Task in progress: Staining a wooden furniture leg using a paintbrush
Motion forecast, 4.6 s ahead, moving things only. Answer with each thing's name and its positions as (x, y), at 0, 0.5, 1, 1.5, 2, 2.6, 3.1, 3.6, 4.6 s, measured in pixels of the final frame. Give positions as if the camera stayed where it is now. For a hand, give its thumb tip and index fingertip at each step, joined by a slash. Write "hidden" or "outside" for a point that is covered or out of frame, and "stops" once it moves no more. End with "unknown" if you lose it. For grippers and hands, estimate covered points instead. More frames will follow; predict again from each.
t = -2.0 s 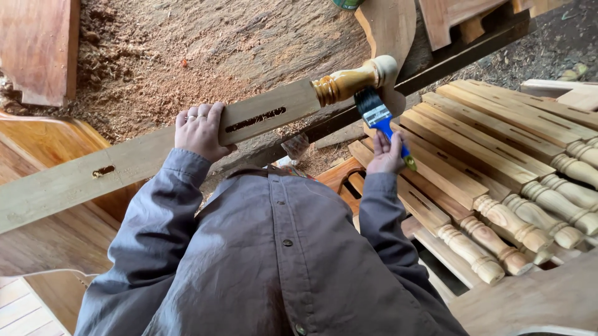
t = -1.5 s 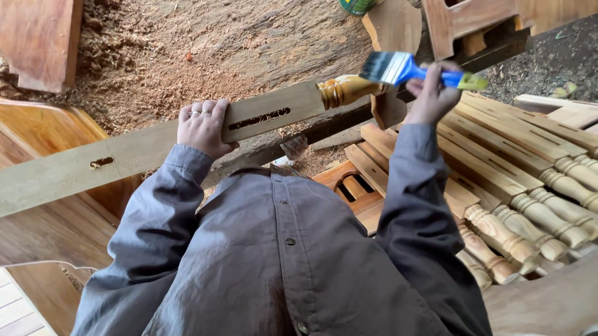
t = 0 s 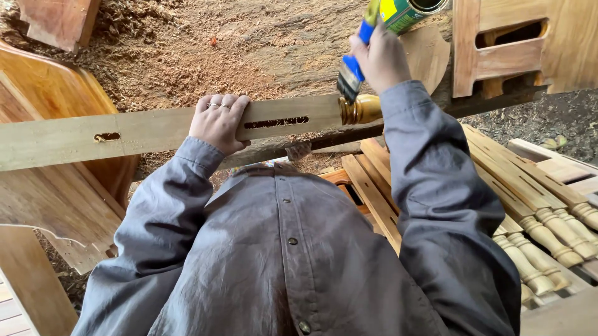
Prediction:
blue-handled paintbrush: (358, 54) (370, 59) (357, 61) (374, 70) (410, 78) (401, 56) (363, 55) (394, 91) (428, 127)
right hand: (352, 33)/(361, 31) (389, 29)/(392, 31) (362, 34)/(367, 33) (385, 50)/(385, 53) (421, 64)/(429, 63) (411, 34)/(413, 35) (367, 30)/(374, 28) (401, 80)/(406, 79) (436, 122)/(447, 127)

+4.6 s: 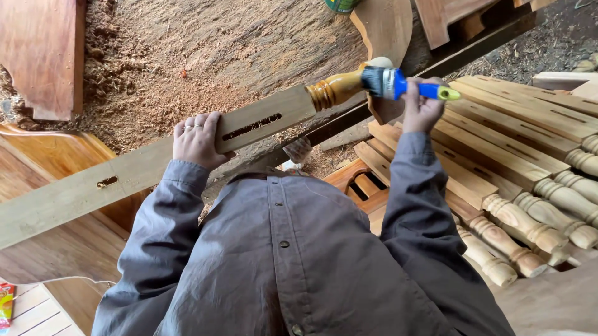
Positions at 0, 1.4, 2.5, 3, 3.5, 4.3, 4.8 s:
blue-handled paintbrush: (405, 86) (393, 19) (412, 31) (444, 76) (409, 111) (379, 123) (383, 127)
right hand: (411, 79)/(425, 80) (392, 7)/(396, 14) (417, 12)/(420, 15) (462, 66)/(467, 72) (422, 101)/(429, 107) (394, 122)/(397, 129) (402, 128)/(404, 131)

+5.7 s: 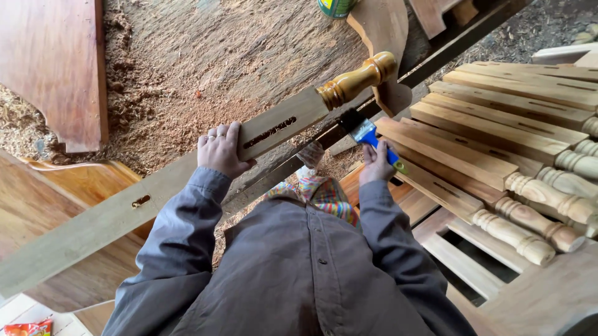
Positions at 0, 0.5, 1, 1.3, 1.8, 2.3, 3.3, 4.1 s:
long wooden furniture leg with turned end: (204, 165) (204, 163) (204, 164) (211, 160) (210, 164) (207, 168) (197, 150) (187, 156)
blue-handled paintbrush: (369, 137) (375, 99) (381, 131) (370, 113) (350, 70) (377, 104) (353, 83) (350, 84)
left hand: (252, 166)/(237, 125) (252, 164)/(236, 124) (263, 165)/(252, 140) (262, 184)/(254, 181) (219, 184)/(210, 159) (204, 177)/(197, 155) (180, 156)/(189, 145) (179, 152)/(188, 149)
right hand: (385, 140)/(388, 144) (392, 105)/(398, 108) (400, 134)/(401, 140) (390, 115)/(395, 118) (357, 58)/(364, 56) (398, 98)/(401, 99) (364, 78)/(371, 78) (355, 81)/(362, 80)

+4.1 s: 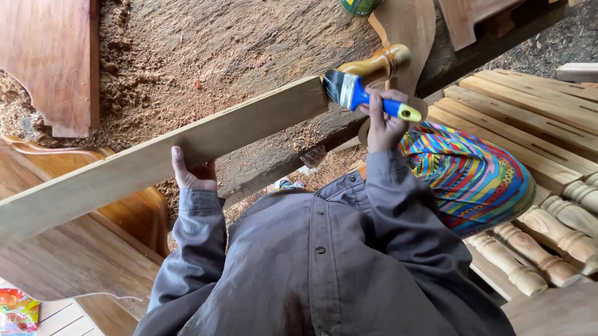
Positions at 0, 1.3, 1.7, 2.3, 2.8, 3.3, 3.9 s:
long wooden furniture leg with turned end: (182, 151) (184, 140) (184, 137) (186, 138) (189, 139) (189, 141) (179, 135)
blue-handled paintbrush: (366, 98) (369, 88) (359, 126) (375, 88) (381, 117) (374, 125) (397, 125)
left hand: (173, 148)/(183, 144) (170, 137)/(182, 142) (169, 136)/(182, 140) (171, 138)/(183, 141) (170, 145)/(182, 142) (162, 175)/(183, 141) (140, 164)/(160, 124)
right hand: (372, 95)/(380, 95) (375, 90)/(383, 91) (372, 128)/(377, 129) (384, 89)/(391, 90) (388, 116)/(395, 117) (386, 125)/(391, 126) (417, 128)/(422, 129)

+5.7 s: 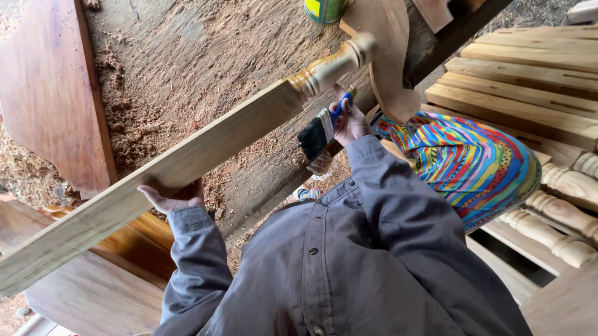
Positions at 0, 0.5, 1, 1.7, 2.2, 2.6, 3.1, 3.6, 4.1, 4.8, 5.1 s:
long wooden furniture leg with turned end: (173, 169) (184, 167) (186, 161) (185, 159) (185, 162) (182, 162) (185, 164) (185, 159) stops
blue-handled paintbrush: (329, 120) (377, 110) (356, 92) (352, 93) (357, 141) (349, 85) (355, 132) (356, 84) (366, 127) (357, 107) (366, 132)
left hand: (140, 183)/(151, 175) (149, 172)/(169, 165) (155, 170)/(171, 164) (154, 171)/(168, 162) (151, 172)/(167, 162) (154, 172)/(169, 161) (159, 174)/(172, 164) (160, 165)/(168, 169) (159, 163)/(172, 169) (152, 168)/(173, 163) (154, 165)/(175, 162)
right hand: (343, 97)/(335, 87) (404, 103)/(401, 98) (348, 88)/(358, 87) (347, 92)/(357, 90) (350, 139)/(357, 141) (344, 85)/(351, 88) (351, 130)/(359, 133) (351, 82)/(358, 84) (358, 122)/(363, 122) (354, 106)/(361, 109) (361, 128)/(367, 131)

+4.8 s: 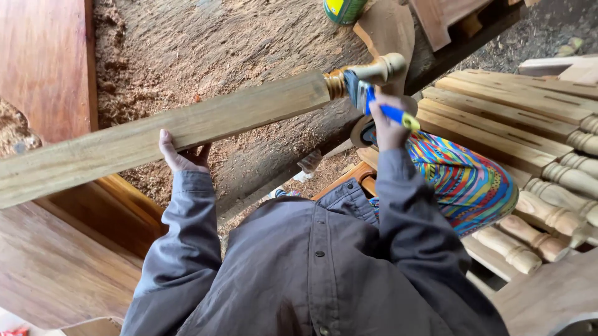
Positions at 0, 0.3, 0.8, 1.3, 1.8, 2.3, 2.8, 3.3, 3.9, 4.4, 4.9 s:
blue-handled paintbrush: (375, 100) (376, 126) (369, 112) (384, 65) (408, 61) (378, 107) (403, 92) (398, 71) (413, 95) (397, 124) (410, 109)
left hand: (162, 125)/(177, 128) (163, 124)/(178, 128) (164, 125)/(174, 134) (166, 129)/(165, 137) (167, 135)/(166, 131) (164, 135)/(168, 128) (161, 131)/(170, 122) (164, 132)/(172, 123) (165, 127)/(178, 130) (150, 144)/(172, 127) (119, 143)/(131, 121)
right hand: (371, 99)/(378, 103) (371, 122)/(376, 125) (363, 109)/(368, 110) (385, 54)/(394, 55) (403, 52)/(408, 51) (375, 100)/(381, 105) (394, 93)/(399, 97) (390, 69)/(394, 71) (409, 94)/(412, 97) (396, 124)/(403, 127) (407, 107)/(412, 108)

